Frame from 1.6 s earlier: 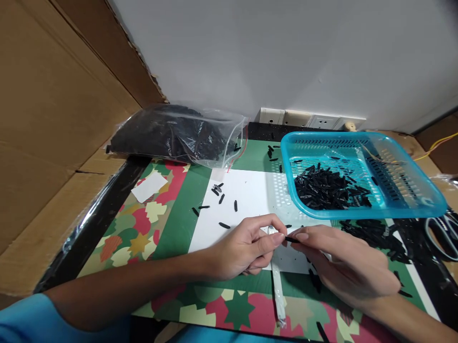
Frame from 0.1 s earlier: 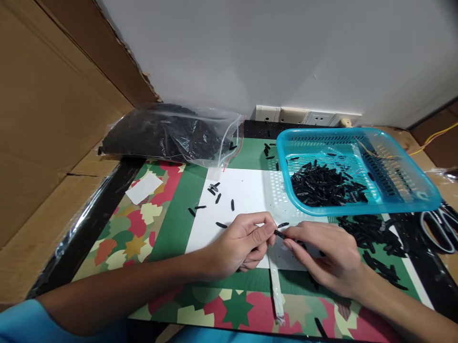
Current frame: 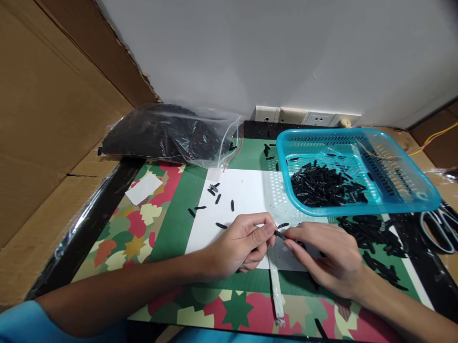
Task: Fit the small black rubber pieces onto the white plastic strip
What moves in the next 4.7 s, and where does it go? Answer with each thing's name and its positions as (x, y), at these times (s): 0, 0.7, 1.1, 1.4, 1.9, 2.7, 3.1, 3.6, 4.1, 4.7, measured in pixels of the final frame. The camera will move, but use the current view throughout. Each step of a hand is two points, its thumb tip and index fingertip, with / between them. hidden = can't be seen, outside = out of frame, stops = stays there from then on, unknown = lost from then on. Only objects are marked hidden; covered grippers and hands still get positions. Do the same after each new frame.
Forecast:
small black rubber piece: (280, 234) (323, 206) (322, 209) (324, 210) (333, 210) (298, 230) (282, 240) (281, 239) (280, 230) (280, 233)
left hand: (277, 223)/(268, 243) (274, 225)/(265, 247) (273, 223)/(265, 248) (273, 223)/(266, 247) (276, 223)/(267, 246) (295, 263)/(281, 272) (286, 246)/(276, 246) (283, 234)/(276, 236) (285, 236)/(279, 244) (283, 231)/(274, 240)
right hand: (291, 242)/(285, 244) (328, 208)/(322, 210) (326, 208)/(324, 217) (333, 204)/(333, 222) (337, 203)/(340, 228) (290, 249)/(297, 269) (288, 245)/(288, 260) (283, 244)/(282, 248) (283, 238)/(282, 247) (281, 241)/(284, 250)

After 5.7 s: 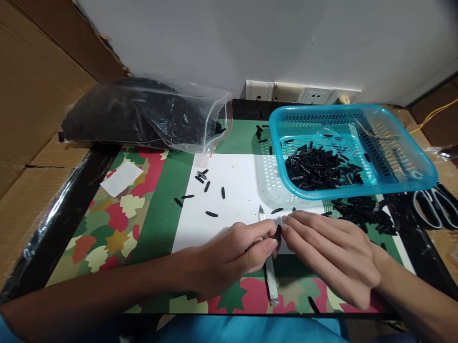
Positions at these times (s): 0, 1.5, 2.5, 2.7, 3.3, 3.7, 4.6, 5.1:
handful of black rubber pieces: hidden (248, 251) (230, 248) (230, 248) (229, 247) (228, 246) (233, 243) (235, 242)
left hand: (280, 240)/(263, 259) (277, 251)/(262, 259) (247, 190)/(272, 224) (243, 196)/(273, 225) (227, 180)/(266, 203) (228, 180)/(265, 205) (241, 184)/(263, 219) (258, 202)/(250, 229)
right hand: (301, 261)/(280, 252) (292, 242)/(291, 244) (287, 270)/(263, 264) (254, 284)/(234, 267) (252, 284)/(230, 252) (255, 280)/(232, 259) (273, 265)/(253, 259) (278, 236)/(263, 226)

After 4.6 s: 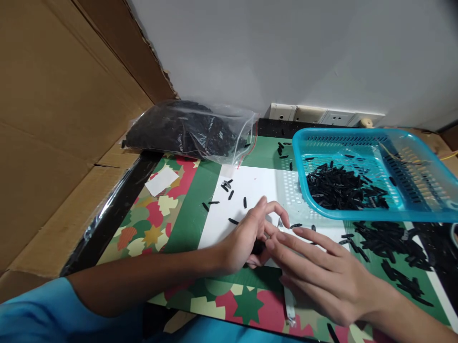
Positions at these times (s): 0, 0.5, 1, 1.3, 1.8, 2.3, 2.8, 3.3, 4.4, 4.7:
small black rubber piece: hidden (282, 224) (288, 235) (292, 235) (292, 231) (292, 230) (291, 231) stops
handful of black rubber pieces: (258, 247) (259, 246) (270, 247) (273, 247) hidden hidden hidden hidden hidden hidden
left hand: (268, 193)/(285, 228) (282, 212)/(273, 236) (293, 222)/(276, 247) (294, 224)/(276, 248) (289, 221)/(282, 237) (292, 223)/(283, 235) (290, 220)/(282, 235) (289, 220)/(279, 235) (296, 232)/(285, 241) (294, 228)/(283, 243)
right hand: (295, 274)/(275, 265) (300, 247)/(286, 235) (310, 247)/(294, 240) (309, 241)/(297, 238) (303, 237)/(299, 236) (304, 238)/(301, 239) (302, 237)/(298, 239) (306, 238)/(297, 236) (316, 240)/(298, 239) (320, 245)/(299, 240)

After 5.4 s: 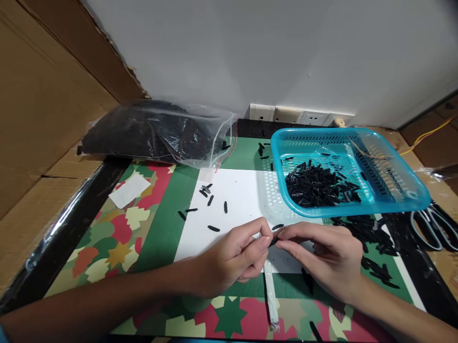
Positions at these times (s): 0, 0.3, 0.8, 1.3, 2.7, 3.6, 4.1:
left hand: (275, 237)/(264, 253) (274, 240)/(266, 256) (278, 239)/(263, 254) (279, 242)/(265, 256) (274, 242)/(266, 258) (274, 238)/(262, 256) (274, 241)/(262, 263)

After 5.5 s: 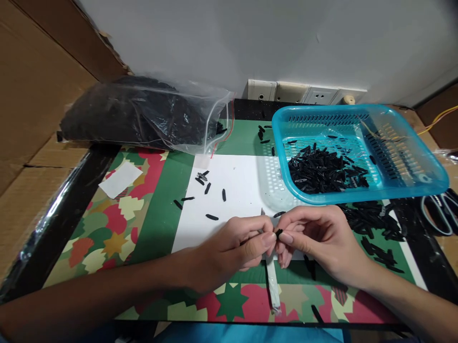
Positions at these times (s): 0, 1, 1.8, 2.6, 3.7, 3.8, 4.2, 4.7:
small black rubber piece: hidden hidden hidden (261, 213) (275, 223) stops
left hand: (280, 234)/(268, 259) (238, 180)/(253, 206) (242, 185)/(254, 214) (258, 211)/(241, 237) (271, 220)/(268, 228) (271, 221)/(268, 228) (269, 219)/(267, 227) (270, 216)/(266, 232)
right hand: (280, 237)/(277, 239) (279, 297)/(281, 266) (261, 301)/(240, 268) (293, 244)/(274, 206) (285, 225)/(279, 231) stops

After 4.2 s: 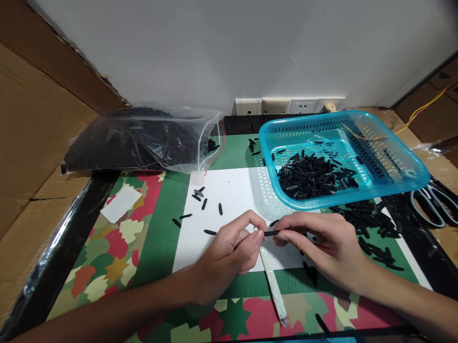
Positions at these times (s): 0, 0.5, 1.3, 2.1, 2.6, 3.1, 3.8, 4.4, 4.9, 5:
small black rubber piece: (270, 232) (270, 232) (268, 242) (271, 249) (273, 253) (266, 245) (272, 253) (276, 256) (266, 243) (266, 247)
left hand: (263, 230)/(263, 238) (263, 228)/(263, 243) (266, 233)/(263, 240) (269, 239)/(264, 250) (271, 245)/(266, 260) (265, 232)/(260, 243) (270, 242)/(266, 258) (275, 247)/(270, 261) (267, 232)/(256, 249) (267, 232)/(256, 250)
right hand: (280, 235)/(275, 238) (279, 234)/(274, 242) (274, 240)/(271, 248) (275, 246)/(277, 267) (281, 256)/(297, 271) (272, 249)/(276, 266) (275, 252)/(292, 279) (278, 264)/(285, 272) (267, 253)/(275, 261) (262, 260)/(271, 261)

